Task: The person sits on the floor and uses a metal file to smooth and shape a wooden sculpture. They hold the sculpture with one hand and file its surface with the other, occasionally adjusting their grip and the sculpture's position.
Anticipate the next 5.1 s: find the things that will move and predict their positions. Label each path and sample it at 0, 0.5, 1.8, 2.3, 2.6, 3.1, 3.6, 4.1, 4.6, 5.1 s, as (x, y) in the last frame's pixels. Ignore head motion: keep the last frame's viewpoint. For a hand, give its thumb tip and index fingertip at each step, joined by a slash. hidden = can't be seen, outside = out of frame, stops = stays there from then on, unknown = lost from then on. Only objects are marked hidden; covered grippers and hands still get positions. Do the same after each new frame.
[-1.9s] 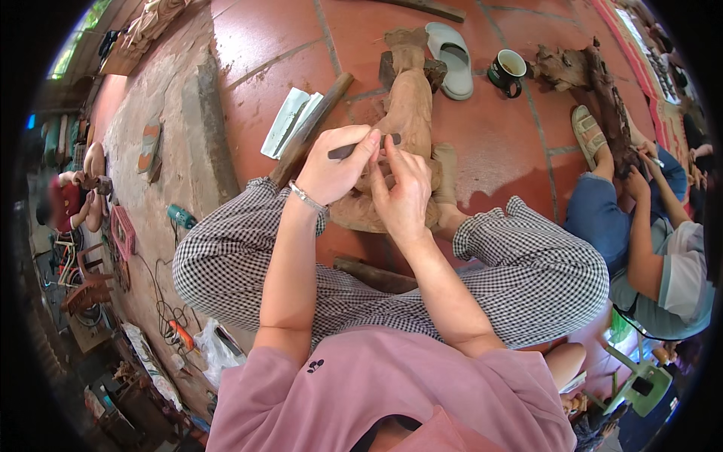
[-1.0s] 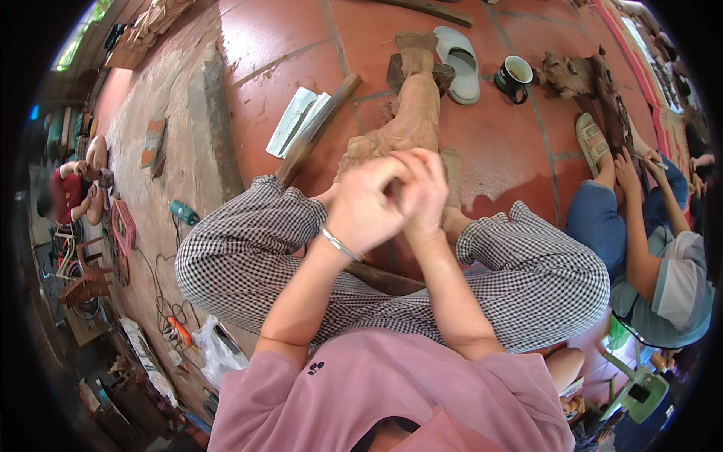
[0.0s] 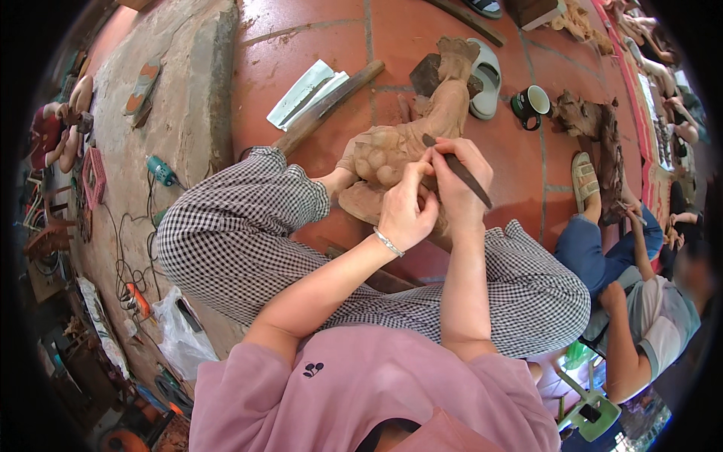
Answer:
flat metal file: (458, 171) (462, 171) (478, 174) (474, 163) (474, 162) (474, 165) (497, 168) (487, 163) (475, 199) (408, 183)
left hand: (430, 196)/(429, 169) (438, 199)/(439, 170) (442, 205)/(444, 196) (435, 198)/(440, 191) (435, 199)/(441, 192) (435, 199)/(440, 194) (440, 194)/(437, 200) (444, 194)/(437, 199) (456, 212)/(449, 176) (426, 184)/(418, 168)
right hand: (438, 153)/(440, 147) (443, 152)/(445, 145) (450, 153)/(457, 155) (438, 144)/(444, 147) (440, 142)/(446, 145) (445, 142)/(449, 143) (469, 144)/(466, 148) (449, 152)/(449, 152) (460, 161)/(466, 156) (420, 174)/(432, 153)

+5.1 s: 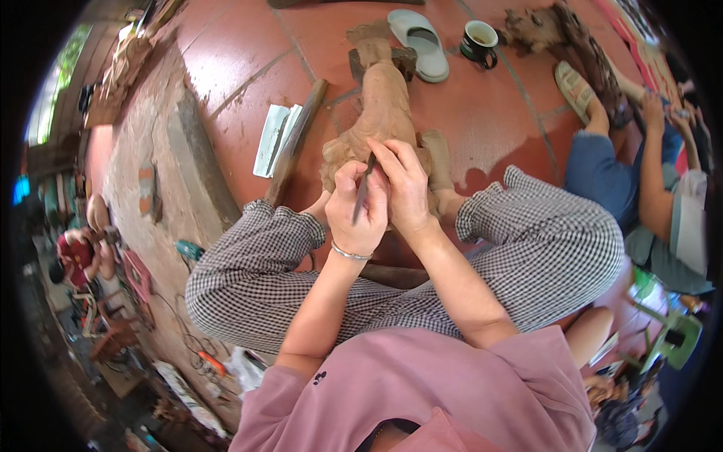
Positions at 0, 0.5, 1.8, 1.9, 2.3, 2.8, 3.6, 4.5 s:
flat metal file: (364, 186) (356, 178) (344, 171) (350, 165) (344, 166) (340, 164) (343, 184) (356, 175)
left hand: (382, 180)/(366, 169) (367, 167)/(372, 165) (358, 158)/(364, 164) (359, 156)/(364, 163) (355, 156)/(359, 165) (357, 152)/(360, 161) (357, 170)/(364, 172) (364, 167)/(369, 168)
right hand: (377, 171)/(375, 148) (366, 175)/(379, 141) (353, 177)/(373, 143) (353, 176)/(374, 143) (349, 178)/(368, 146) (350, 177)/(373, 143) (351, 188)/(372, 147) (353, 184)/(379, 143)

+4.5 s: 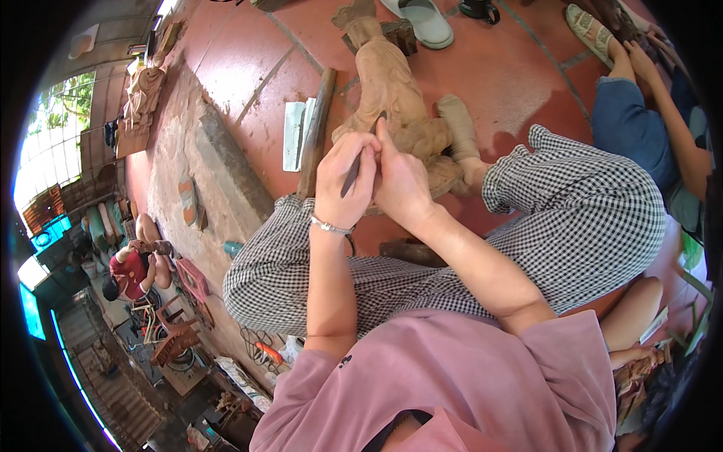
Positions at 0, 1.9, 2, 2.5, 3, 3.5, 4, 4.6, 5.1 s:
flat metal file: (359, 158) (356, 179) (357, 177) (344, 170) (349, 164) (342, 169) (353, 160) (354, 168) (337, 154)
left hand: (366, 149)/(372, 149) (371, 158)/(373, 137) (370, 157)/(372, 137) (362, 148)/(364, 144) (366, 143)/(369, 144) (363, 146)/(365, 149) (369, 139)/(371, 142) (368, 139)/(369, 143) (354, 134)/(358, 147)
right hand: (365, 167)/(386, 121) (357, 175)/(349, 196) (361, 172)/(353, 193) (372, 161)/(375, 130) (373, 160)/(375, 127) (371, 166)/(372, 132) (375, 160)/(379, 125) (371, 162)/(375, 128) (358, 164)/(379, 122)

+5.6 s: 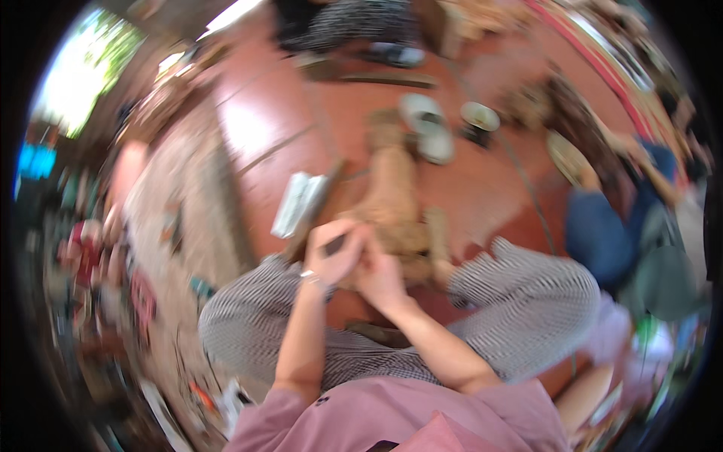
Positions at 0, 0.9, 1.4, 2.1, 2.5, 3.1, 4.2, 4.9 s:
flat metal file: (337, 243) (369, 218) (409, 224) hidden hidden hidden (447, 210) (460, 208)
left hand: (358, 234)/(359, 237) (376, 222)/(377, 225) (404, 236)/(396, 229) (365, 219)/(369, 224) (379, 223)/(378, 230) (365, 220)/(373, 234) outside (80, 273)/(79, 277)
right hand: (348, 263)/(366, 225) (369, 239)/(370, 221) (396, 215)/(395, 202) (407, 200)/(411, 201) (406, 201)/(410, 204) (410, 199)/(410, 202) (422, 200)/(419, 202) (418, 203)/(414, 205)

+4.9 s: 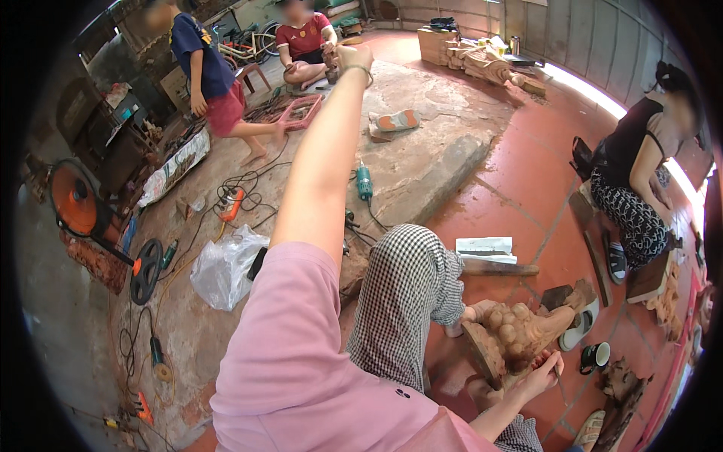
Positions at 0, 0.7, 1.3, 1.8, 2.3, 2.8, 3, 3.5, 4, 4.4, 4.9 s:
flat metal file: (559, 379) (555, 375) (552, 370) (556, 374) (553, 382) (555, 398) (552, 393) (541, 370) stops
left hand: (351, 48)/(342, 47) (448, 222)/(449, 210) (430, 185)/(425, 167) (367, 59)/(359, 40) (277, 64)/(264, 45) (583, 298)/(615, 282) (491, 357)/(526, 357) (435, 337)/(469, 339) (472, 346)/(499, 362) (474, 348)/(491, 359) (465, 348)/(490, 358)
right hand: (553, 350)/(548, 347) (554, 349)/(549, 348) (554, 351)/(550, 348) (556, 352)/(551, 350) (554, 353)/(549, 351) (560, 362)/(555, 357) (558, 368)/(558, 362) (539, 345)/(538, 343) stops

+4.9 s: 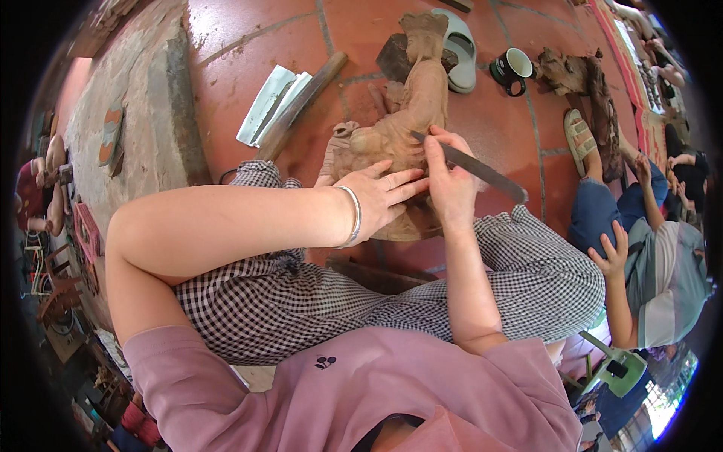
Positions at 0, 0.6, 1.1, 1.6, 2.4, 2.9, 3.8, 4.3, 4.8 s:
flat metal file: (471, 165) (472, 165) (492, 160) (485, 159) (480, 160) (491, 154) (479, 150) (468, 155) (471, 158)
right hand: (432, 141)/(434, 140) (434, 140)/(434, 142) (450, 137)/(442, 143) (435, 147)/(436, 148) (439, 146)/(440, 148) (438, 147)/(438, 150) (432, 146)/(435, 143) (424, 146)/(428, 148) (420, 146)/(427, 145)

